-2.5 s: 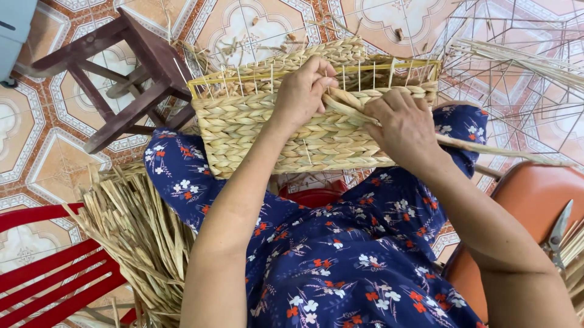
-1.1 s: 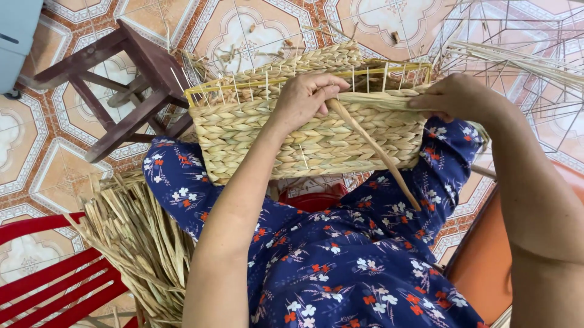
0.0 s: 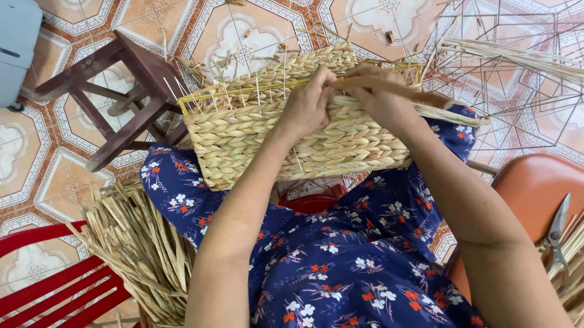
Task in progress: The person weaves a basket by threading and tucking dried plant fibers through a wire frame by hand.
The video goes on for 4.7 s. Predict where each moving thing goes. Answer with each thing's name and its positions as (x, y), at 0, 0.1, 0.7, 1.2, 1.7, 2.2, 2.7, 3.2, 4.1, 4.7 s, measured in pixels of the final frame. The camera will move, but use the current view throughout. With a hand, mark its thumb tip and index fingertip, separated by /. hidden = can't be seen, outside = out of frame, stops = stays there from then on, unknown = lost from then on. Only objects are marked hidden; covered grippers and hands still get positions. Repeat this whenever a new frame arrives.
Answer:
short brown dried fiber strand: (392, 88) (392, 43) (433, 81) (373, 93) (380, 111) (387, 129) (395, 147) (399, 140) (407, 89) (418, 69)
long greenish dried fiber strand: (443, 115) (438, 115) (442, 128) (382, 109) (411, 82) (387, 54) (411, 96) (425, 99) (450, 107) (456, 106)
left hand: (336, 83)/(332, 82) (334, 78)/(334, 82) (341, 83)/(342, 89) (335, 81)/(336, 72) (369, 107)/(368, 109) (358, 81)/(357, 82) (366, 94)/(377, 87) (355, 77)/(360, 72) (372, 92)/(366, 97) (363, 92)/(358, 90)
right hand: (348, 91)/(353, 86) (351, 95)/(349, 91) (350, 100)/(351, 96) (393, 104)/(413, 97) (396, 91)/(401, 89) (368, 103)/(368, 98) (426, 99)/(442, 90) (415, 126)/(398, 108) (386, 86)/(384, 82) (381, 88)/(379, 83)

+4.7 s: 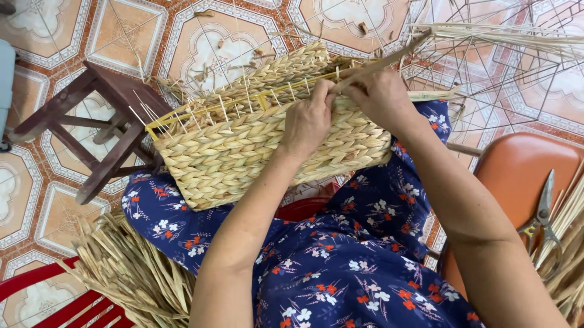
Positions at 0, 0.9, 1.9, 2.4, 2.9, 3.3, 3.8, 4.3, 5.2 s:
short brown dried fiber strand: (381, 63) (371, 94) (377, 114) (380, 124) (384, 122) (392, 57) (378, 48) (387, 73) hidden
long greenish dried fiber strand: (424, 95) (373, 102) (396, 61) (389, 83) (379, 94) (379, 94) (438, 109) (382, 104) (412, 90)
left hand: (333, 93)/(327, 92) (345, 91)/(346, 94) (347, 92)/(341, 88) (352, 88)/(354, 94) (342, 74)/(343, 68) (372, 88)/(367, 90) (357, 83)/(357, 85) (361, 80)/(359, 84) (362, 89)/(357, 68)
right hand: (349, 86)/(346, 82) (388, 103)/(409, 99) (363, 85)/(364, 82) (393, 88)/(399, 61) (405, 95)/(417, 89) (398, 81)/(397, 72) (370, 87)/(368, 84) (382, 82)/(383, 79) (410, 92)/(415, 84)

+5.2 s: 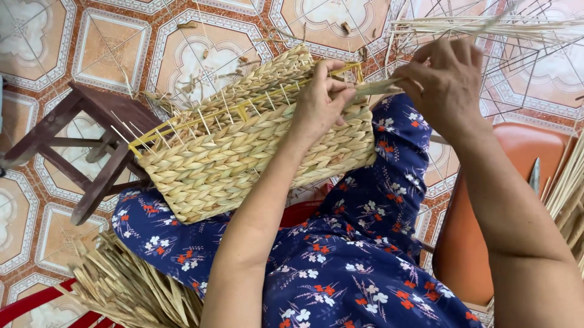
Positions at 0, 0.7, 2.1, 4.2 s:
woven basket on a yellow wire frame: (257, 138) (256, 138) (258, 132) (312, 87)
short brown dried fiber strand: hidden (367, 106) (394, 68) hidden
long greenish dried fiber strand: (392, 85) (307, 83) (391, 77) (372, 77)
left hand: (344, 87)/(337, 66) (354, 87)/(347, 76) (347, 84)/(355, 75) (195, 66)/(201, 84)
right hand: (391, 86)/(395, 78) (367, 79)/(360, 75) (428, 63)/(421, 67) (406, 76)/(431, 40)

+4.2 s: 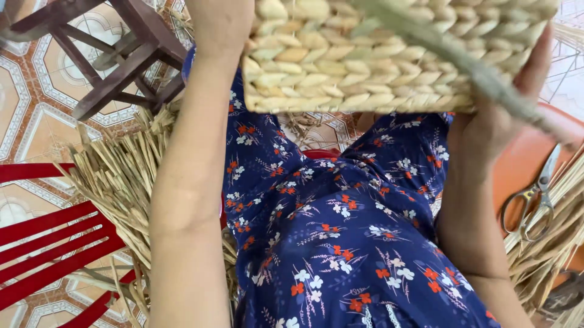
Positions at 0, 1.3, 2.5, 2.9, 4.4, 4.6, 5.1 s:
woven basket on a yellow wire frame: (383, 50) (347, 103) (334, 97) (334, 96) (351, 100) (349, 102) (343, 101)
long greenish dried fiber strand: (456, 59) (319, 183) (310, 155) (310, 155) (316, 158) (315, 162) (311, 172)
long pale dried fiber strand: hidden hidden hidden hidden (488, 215) (423, 127) (413, 116)
left hand: outside/(256, 4) (244, 86)/(236, 78) (139, 170)/(133, 164) (134, 194)/(129, 191) (259, 88)/(251, 74) (257, 98)/(247, 89) (253, 115)/(243, 109)
right hand: (487, 71)/(525, 40) (268, 96)/(260, 75) (359, 130)/(353, 128) (363, 131)/(357, 129) (490, 158)/(497, 136) (317, 117)/(314, 103) (267, 102)/(265, 80)

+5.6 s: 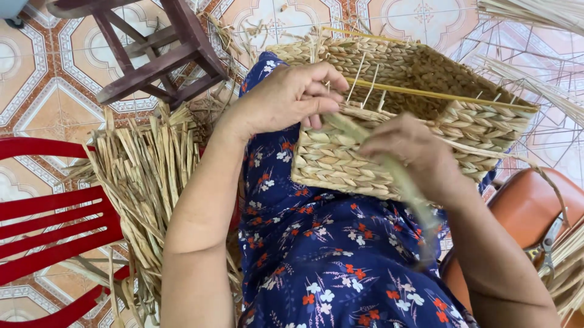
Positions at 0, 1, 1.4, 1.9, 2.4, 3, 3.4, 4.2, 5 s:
long greenish dried fiber strand: (400, 175) (391, 121) (381, 108) (470, 127) (439, 140) (404, 155) (405, 153) (424, 87) (373, 109)
long pale dried fiber strand: (474, 150) (393, 178) (512, 231) (477, 151) (460, 65) (419, 119) (503, 164) (427, 149) (423, 155)
left hand: (336, 101)/(336, 89) (356, 102)/(366, 99) (342, 90)/(347, 83) (351, 115)/(358, 106) (352, 105)/(349, 97) (362, 106)/(376, 102) (366, 89)/(368, 97) (375, 126)/(366, 114) (362, 119)/(364, 103)
right hand: (368, 170)/(353, 159) (400, 127)/(413, 106) (359, 138)/(373, 123) (362, 115)/(364, 110) (381, 105)/(384, 74) (403, 122)/(417, 94) (404, 130)/(415, 122) (434, 81)/(436, 71) (364, 80)/(351, 74)

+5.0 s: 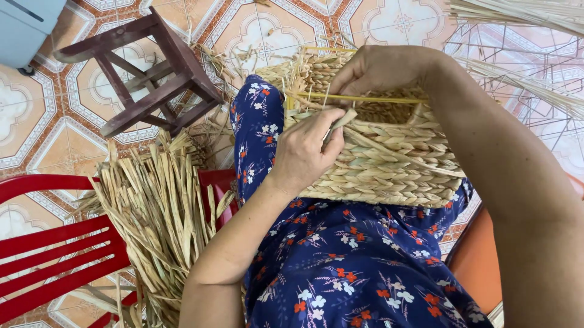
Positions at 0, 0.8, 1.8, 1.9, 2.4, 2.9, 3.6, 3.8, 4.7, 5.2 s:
long greenish dried fiber strand: (345, 118) (415, 103) (373, 110) (385, 112) (453, 124) stops
long pale dried fiber strand: (401, 157) (443, 170) (294, 106) (289, 114) hidden hidden hidden (342, 105) (345, 115) (324, 138)
left hand: (341, 127)/(341, 112) (375, 122)/(369, 114) (305, 99)/(325, 89) (321, 110)/(343, 100) (333, 110)/(336, 100) (331, 113)/(328, 98) (340, 117)/(332, 86) (341, 111)/(329, 103) (331, 146)/(303, 138) (302, 176)/(283, 173)
right hand: (342, 91)/(330, 87) (450, 95)/(440, 88) (374, 107)/(384, 85) (368, 103)/(371, 78) (353, 98)/(352, 86) (349, 94)/(329, 76) (359, 45)/(350, 42) (360, 45)/(352, 45) (357, 50)/(351, 50) (357, 52)/(350, 52)

